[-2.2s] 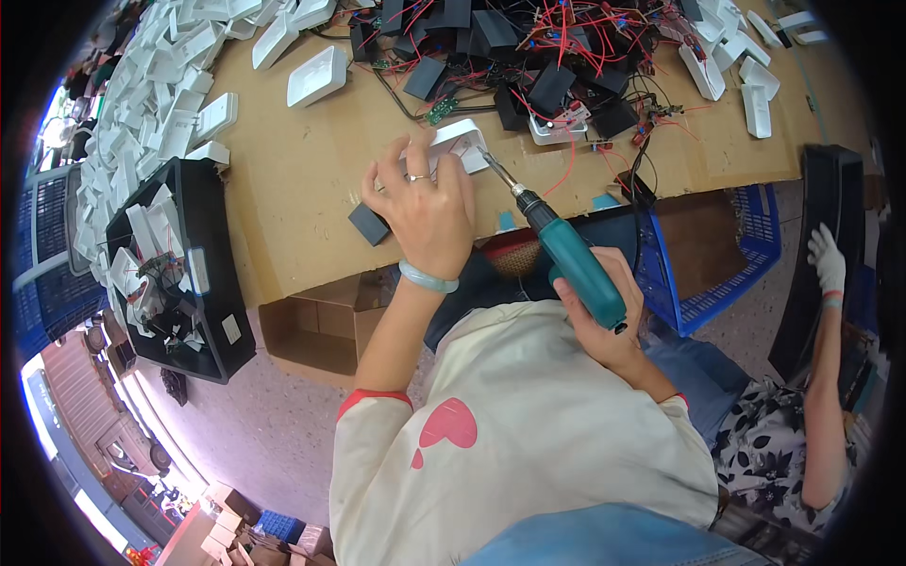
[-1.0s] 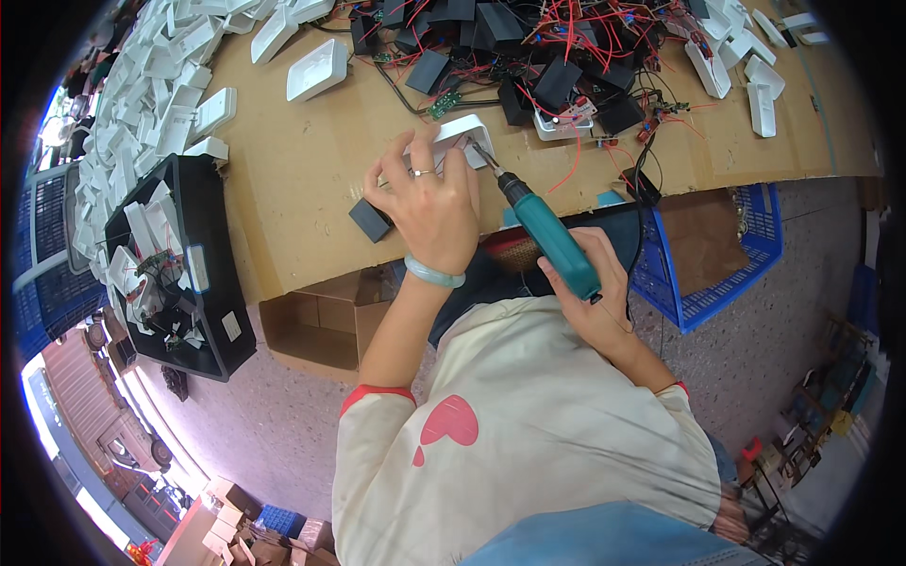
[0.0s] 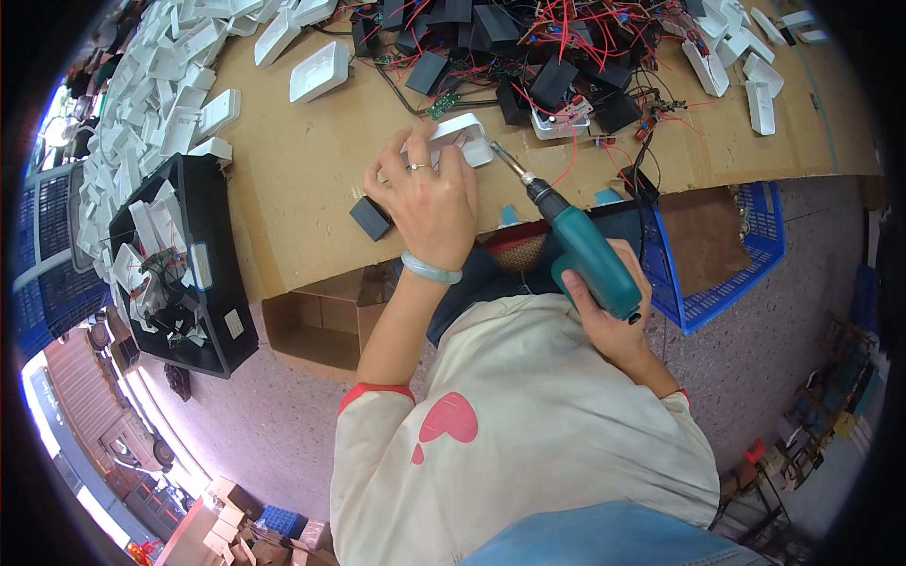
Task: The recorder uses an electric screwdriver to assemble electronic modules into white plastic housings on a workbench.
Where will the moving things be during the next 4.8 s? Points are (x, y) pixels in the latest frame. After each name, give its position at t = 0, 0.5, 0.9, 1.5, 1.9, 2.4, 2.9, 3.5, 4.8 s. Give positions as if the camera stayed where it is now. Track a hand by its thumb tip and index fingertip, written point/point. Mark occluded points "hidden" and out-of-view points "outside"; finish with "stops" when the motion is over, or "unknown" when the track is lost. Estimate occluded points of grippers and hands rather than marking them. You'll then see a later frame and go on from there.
teal gun-shaped power tool: (587, 255) (621, 242) (658, 239) (651, 225) (645, 235) (655, 222) (654, 227) (633, 233) (575, 234)
white plastic housing: (459, 143) (452, 141) (276, 147) (123, 267) hidden hidden hidden hidden hidden
white plastic housing: (320, 71) (320, 71) (320, 71) (320, 71) (324, 79) (410, 139) (405, 143) (405, 143) (411, 147)
black module with wires: hidden hidden hidden hidden hidden hidden hidden (285, 200) (327, 225)
left hand: (458, 158)/(454, 159) (462, 165)/(439, 151) (289, 177)/(287, 176) (126, 249)/(117, 281) (329, 111)/(326, 101) (425, 168)/(404, 141) (372, 2)/(371, 8) (256, 171)/(270, 170) (406, 176)/(398, 163)
right hand: (563, 276)/(581, 251) (582, 262)/(599, 239) (610, 250)/(617, 218) (607, 238)/(620, 205) (604, 247)/(614, 217) (613, 232)/(622, 210) (613, 242)/(629, 213) (591, 251)/(601, 222) (546, 261)/(557, 235)

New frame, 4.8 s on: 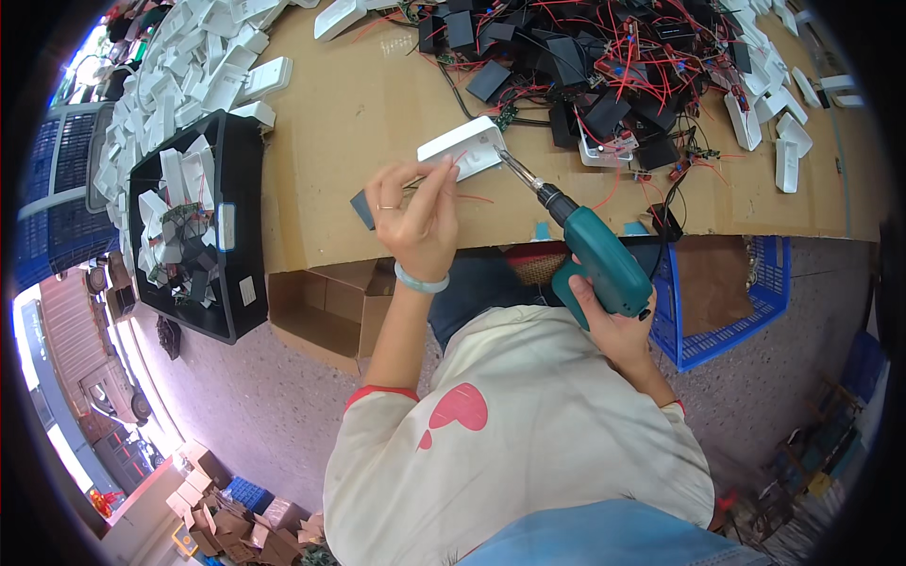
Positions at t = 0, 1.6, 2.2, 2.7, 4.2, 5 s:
teal gun-shaped power tool: (600, 258) (558, 231) (550, 235) (556, 237) (570, 237) (567, 233)
left hand: (451, 175)/(447, 161) (464, 159)/(462, 157) stops
right hand: (569, 279)/(583, 256) (547, 252)/(562, 235) (549, 257)/(564, 241) (551, 259)/(567, 241) (556, 263)/(572, 237) (556, 255)/(569, 235)

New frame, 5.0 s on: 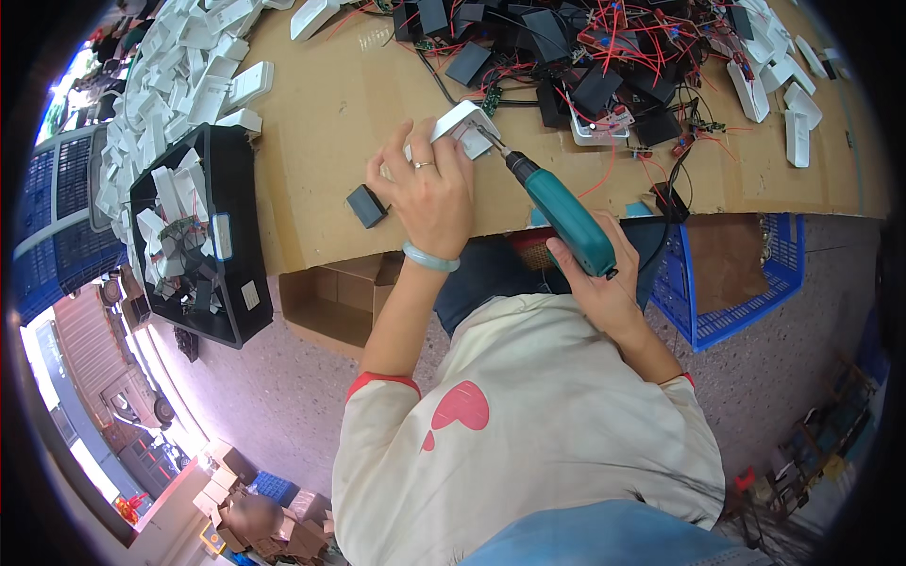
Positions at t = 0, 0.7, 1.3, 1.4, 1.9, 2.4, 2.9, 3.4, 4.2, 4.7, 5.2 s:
teal gun-shaped power tool: (565, 218) (569, 220) (564, 214) (562, 214) (560, 216) (561, 218) (574, 219) (599, 228) (565, 211) stops
right hand: (553, 241)/(566, 220) (556, 244)/(570, 224) (554, 238)/(566, 218) (553, 237)/(565, 219) (555, 238)/(568, 224) (557, 239)/(570, 223) (563, 246)/(577, 222) (575, 254)/(589, 226) (557, 235)/(569, 219) stops

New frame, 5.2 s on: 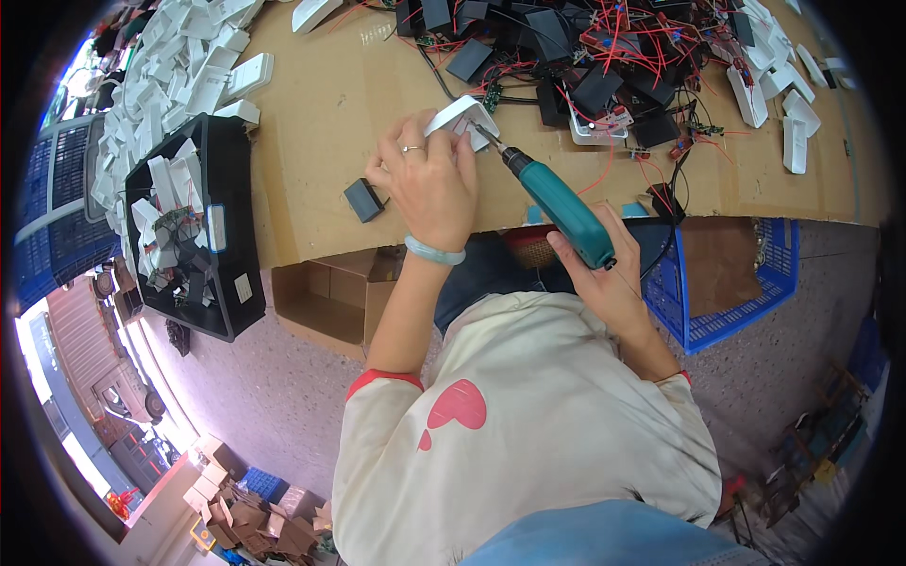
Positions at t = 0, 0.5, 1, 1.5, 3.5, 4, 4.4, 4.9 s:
teal gun-shaped power tool: (562, 211) (598, 225) (605, 228) (616, 226) (758, 254) (658, 255) (654, 258) (593, 252)
white plastic housing: (460, 126) (458, 126) (437, 120) (220, 158) hidden hidden hidden hidden
black module with wires: (364, 200) (363, 200) (353, 201) (320, 203) hidden hidden hidden hidden
white plastic housing: hidden hidden hidden hidden (458, 130) (458, 130) (458, 130) (420, 146)
black module with wires: hidden hidden hidden hidden hidden hidden (395, 168) (371, 190)
right hand: (554, 235)/(570, 221) (570, 250)/(585, 227) (575, 250)/(589, 230) (581, 251)/(594, 220) (716, 248)/(734, 223) (616, 275)/(633, 241) (603, 278)/(620, 245) (561, 281)/(574, 251)

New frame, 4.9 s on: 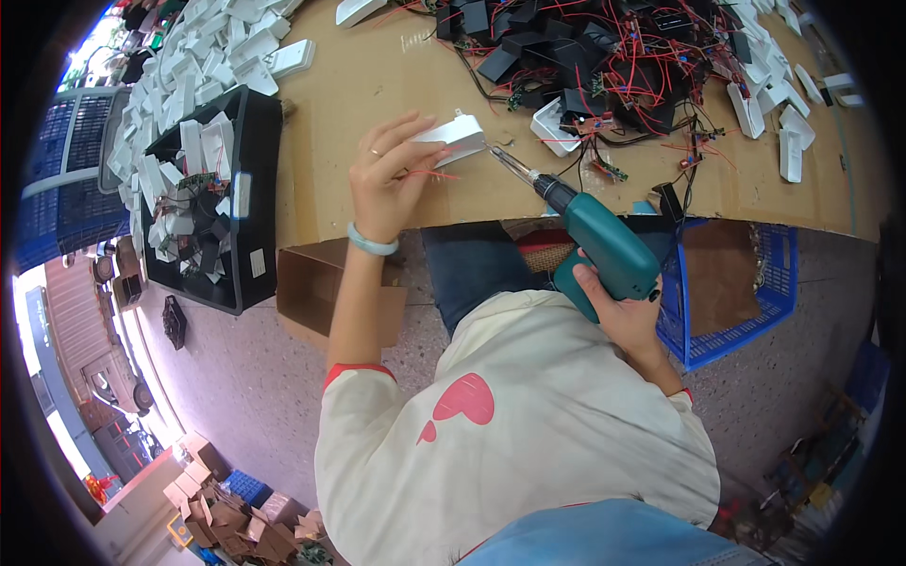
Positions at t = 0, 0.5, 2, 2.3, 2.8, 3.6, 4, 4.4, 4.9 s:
teal gun-shaped power tool: (606, 243) (587, 233) (542, 200) (540, 202) (542, 205) (554, 210) (539, 200) stops
black module with wires: (402, 173) (399, 191) hidden hidden hidden hidden hidden hidden hidden
left hand: (429, 148)/(435, 139) (433, 159)/(426, 148) (448, 140)/(450, 132) stops
right hand: (575, 270)/(588, 242) (562, 256)/(577, 236) (533, 225)/(550, 209) (532, 225)/(549, 210) (533, 230)/(550, 214) (540, 235)/(557, 219) (533, 230)/(545, 201) stops

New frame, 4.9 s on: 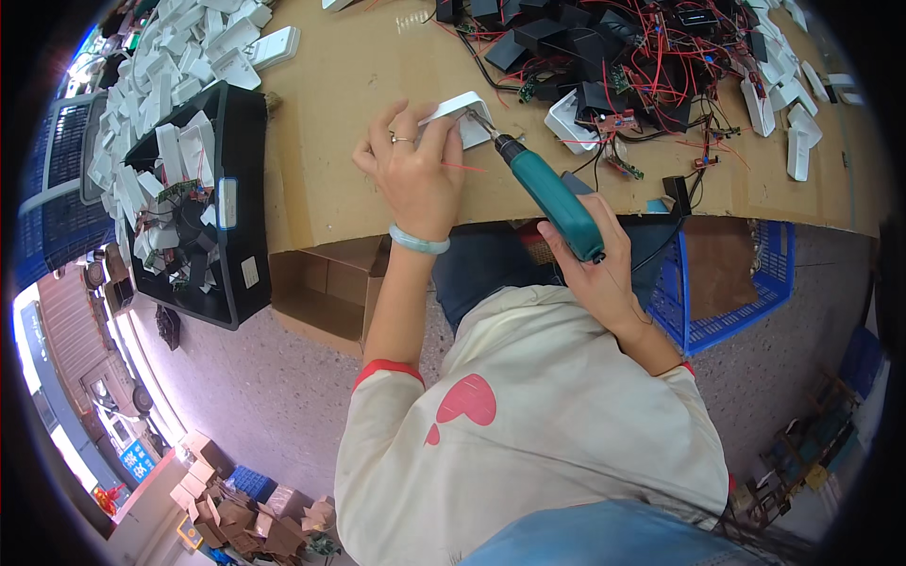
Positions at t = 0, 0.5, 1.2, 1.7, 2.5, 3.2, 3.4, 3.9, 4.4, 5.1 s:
teal gun-shaped power tool: (552, 201) (554, 203) (556, 200) (556, 200) (561, 204) (582, 221) (604, 230) (628, 229) (583, 223) (563, 200)
left hand: (453, 129)/(450, 121) (452, 129)/(451, 122) (451, 130)/(450, 123) (452, 130)/(451, 123) (453, 131)/(451, 124) (462, 140)/(452, 127) (475, 178)/(459, 149) (484, 199)/(495, 185) (458, 142)/(457, 136) (460, 140)/(458, 135)
right hand: (551, 234)/(562, 204) (550, 232)/(562, 203) (548, 229)/(562, 199) (549, 229)/(562, 199) (552, 234)/(566, 204) (565, 248)/(580, 218) (576, 255)/(590, 228) (592, 252)/(606, 220) (567, 251)/(581, 224) (552, 229)/(567, 202)

